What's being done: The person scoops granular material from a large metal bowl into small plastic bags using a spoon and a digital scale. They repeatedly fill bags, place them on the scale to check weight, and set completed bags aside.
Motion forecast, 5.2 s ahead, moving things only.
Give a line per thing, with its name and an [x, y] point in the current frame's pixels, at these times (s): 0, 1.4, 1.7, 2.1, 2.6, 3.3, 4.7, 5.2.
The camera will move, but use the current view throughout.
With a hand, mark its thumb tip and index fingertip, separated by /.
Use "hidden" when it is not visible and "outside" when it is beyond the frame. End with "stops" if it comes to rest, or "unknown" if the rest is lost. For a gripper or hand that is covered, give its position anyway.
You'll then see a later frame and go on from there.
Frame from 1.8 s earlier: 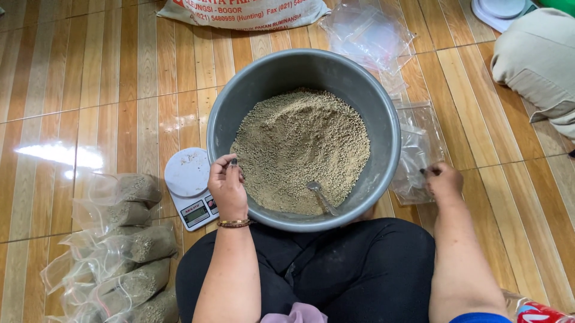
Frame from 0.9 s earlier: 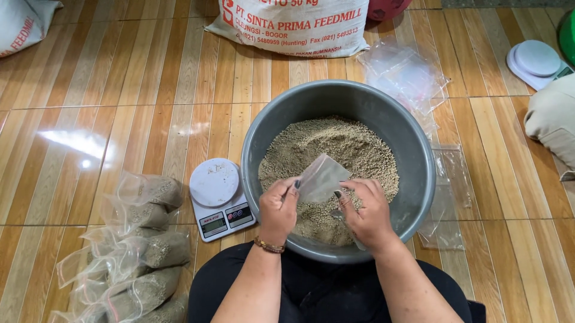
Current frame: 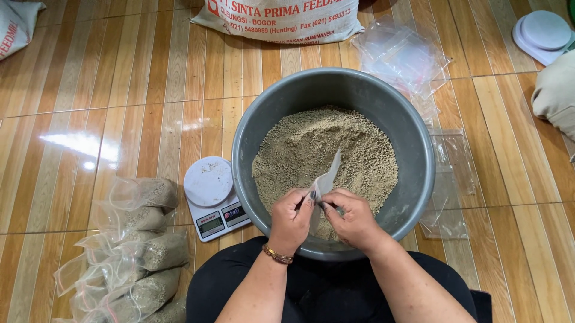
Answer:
small clear plastic bag: [325, 179] [280, 174] [278, 173] [279, 173] [283, 172] [290, 175] stops
metal spoon: hidden [343, 209] [326, 195] [323, 217] [330, 215] [333, 219] [341, 185] [313, 214]
left hand: [311, 195]/[316, 197] [266, 184]/[271, 169] [265, 184]/[271, 168] [264, 183]/[270, 167] [267, 181]/[269, 170] [277, 180]/[282, 172] [272, 179]/[268, 170] [270, 179]/[269, 177]
right hand: [323, 201]/[317, 203] [355, 225]/[354, 219] [348, 204]/[338, 202] [341, 214]/[334, 215] [341, 219]/[344, 221] [348, 219]/[337, 217] [370, 195]/[361, 190] [330, 222]/[328, 220]

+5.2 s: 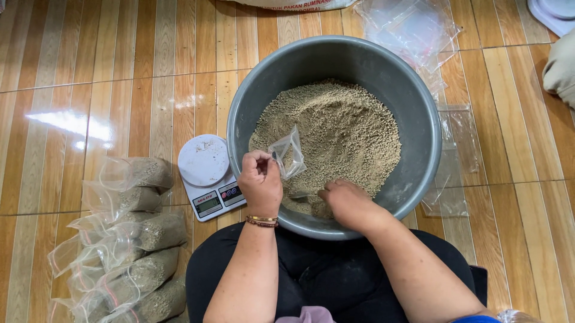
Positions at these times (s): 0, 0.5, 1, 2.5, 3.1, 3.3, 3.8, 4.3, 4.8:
small clear plastic bag: [287, 155] [291, 152] [290, 157] [314, 158] [313, 159] [297, 153] [287, 152] [293, 152] [311, 161]
metal spoon: [313, 194] [336, 190] [333, 203] [350, 177] [360, 164] [357, 168] [342, 204] [341, 197] [360, 182]
left hand: [269, 158]/[267, 156] [283, 163]/[279, 145] [272, 166]/[284, 152] [321, 184]/[324, 162] [303, 177]/[305, 151] [288, 174]/[288, 144] [282, 175]/[285, 145] [289, 174]/[291, 146] [310, 178]/[315, 164]
right hand: [330, 202]/[327, 200] [354, 190]/[349, 193] [346, 201]/[337, 203] [369, 184]/[364, 181] [375, 173]/[365, 164] [383, 180]/[375, 171] [353, 206]/[351, 208] [364, 193]/[354, 192] [389, 186]/[376, 183]

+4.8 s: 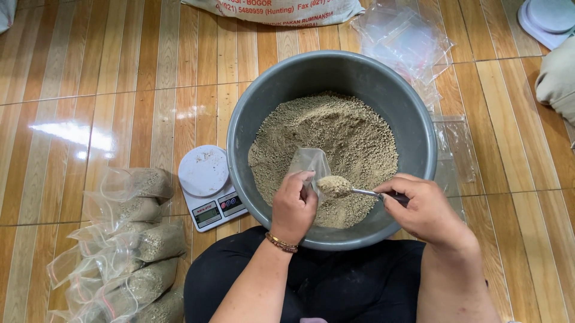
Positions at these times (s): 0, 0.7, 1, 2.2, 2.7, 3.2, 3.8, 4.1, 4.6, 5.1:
small clear plastic bag: [310, 170] [310, 175] [297, 166] [290, 165] [302, 169] [321, 181] [280, 164] [278, 166] [289, 168] [288, 168]
metal spoon: [358, 191] [343, 172] [344, 182] [326, 211] [348, 196] [347, 183] [333, 189] [311, 210] [338, 199] [327, 209]
left hand: [309, 187]/[314, 174] [291, 180]/[294, 178] [277, 175]/[279, 168] [272, 176]/[272, 165] [286, 180]/[286, 166] [308, 188]/[308, 168] [271, 176]/[258, 156] [269, 176]/[254, 157] [279, 181]/[267, 159] [278, 181]/[266, 156]
right hand: [386, 195]/[373, 192] [373, 187]/[361, 178] [371, 195]/[359, 186] [343, 210]/[334, 209] [373, 199]/[362, 194] [364, 192]/[360, 184] [356, 196]/[345, 190] [326, 209]/[324, 215] [352, 200]/[351, 203] [347, 204]/[334, 207]

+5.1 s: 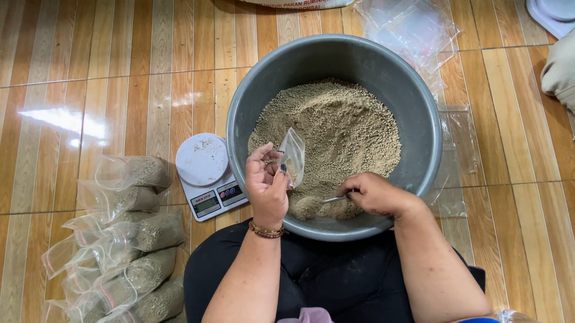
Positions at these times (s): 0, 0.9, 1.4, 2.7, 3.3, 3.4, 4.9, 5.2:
small clear plastic bag: [291, 158] [315, 164] [325, 170] [262, 155] [277, 156] [280, 157] [286, 158] [289, 161]
metal spoon: [330, 200] [364, 176] [348, 166] [317, 194] [341, 182] [344, 204] [313, 203] [334, 177]
left hand: [281, 171]/[269, 146] [315, 181]/[314, 159] [322, 187]/[323, 161] [255, 170]/[233, 150] [268, 170]/[250, 148] [269, 170]/[253, 148] [274, 172]/[259, 148] [274, 174]/[261, 150]
right hand: [351, 195]/[337, 198] [395, 182]/[379, 174] [373, 180]/[364, 170] [334, 191]/[335, 196] [361, 187]/[355, 189] [366, 195]/[361, 196] [333, 205]/[327, 208] [353, 182]/[341, 183]

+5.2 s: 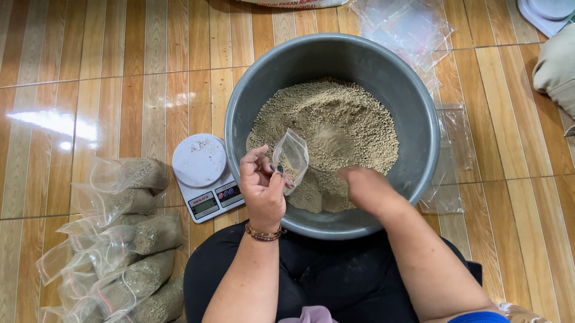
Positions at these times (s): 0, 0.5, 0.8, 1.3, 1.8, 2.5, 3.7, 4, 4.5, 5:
small clear plastic bag: [290, 160] [297, 162] [308, 171] [296, 174] [313, 184] [324, 198] [319, 188] stops
metal spoon: [334, 175] [344, 179] [353, 184] [363, 163] [358, 161] [335, 142] [341, 181] [361, 161] [337, 162] [325, 141]
left hand: [275, 173]/[262, 149] [283, 177]/[274, 149] [295, 183]/[297, 152] [284, 184]/[286, 153] [302, 185]/[304, 172] [308, 186]/[310, 181] [297, 173]/[299, 169] [299, 176]/[299, 174] [302, 186]/[303, 181] [305, 185]/[293, 188]
right hand: [353, 181]/[341, 182] [371, 179]/[361, 182] [372, 181]/[370, 185] [383, 170]/[378, 170] [375, 172]/[371, 172] [351, 149]/[343, 145] [367, 191]/[359, 185] [384, 175]/[378, 166] [348, 164]/[344, 169] [343, 153]/[333, 148]

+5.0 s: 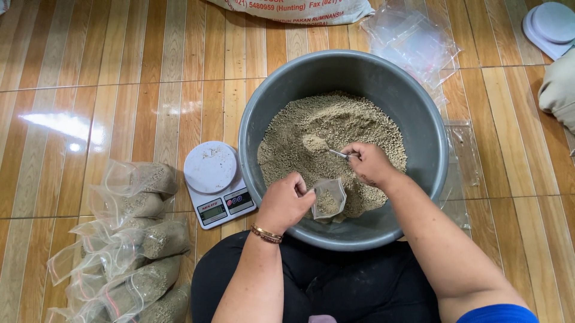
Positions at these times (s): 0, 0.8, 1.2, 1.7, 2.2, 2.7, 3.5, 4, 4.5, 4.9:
metal spoon: [335, 153] [362, 199] [364, 200] [358, 170] [332, 161] [340, 154] [356, 191] [366, 202] [358, 169] [341, 168]
left hand: [316, 195]/[304, 198] [319, 195]/[316, 204] [322, 201]/[314, 209] [327, 208]/[316, 213] [326, 207]/[316, 213] [319, 197]/[316, 205] [322, 195]/[319, 204] [319, 197]/[315, 204] [324, 202]/[314, 209] [324, 208]/[314, 213]
right hand: [352, 164]/[343, 160] [383, 208]/[375, 201] [395, 212]/[385, 206] [375, 181]/[369, 179] [345, 169]/[339, 167] [360, 166]/[351, 159] [380, 206]/[376, 200] [398, 212]/[389, 209] [375, 176]/[367, 170] [354, 174]/[351, 178]

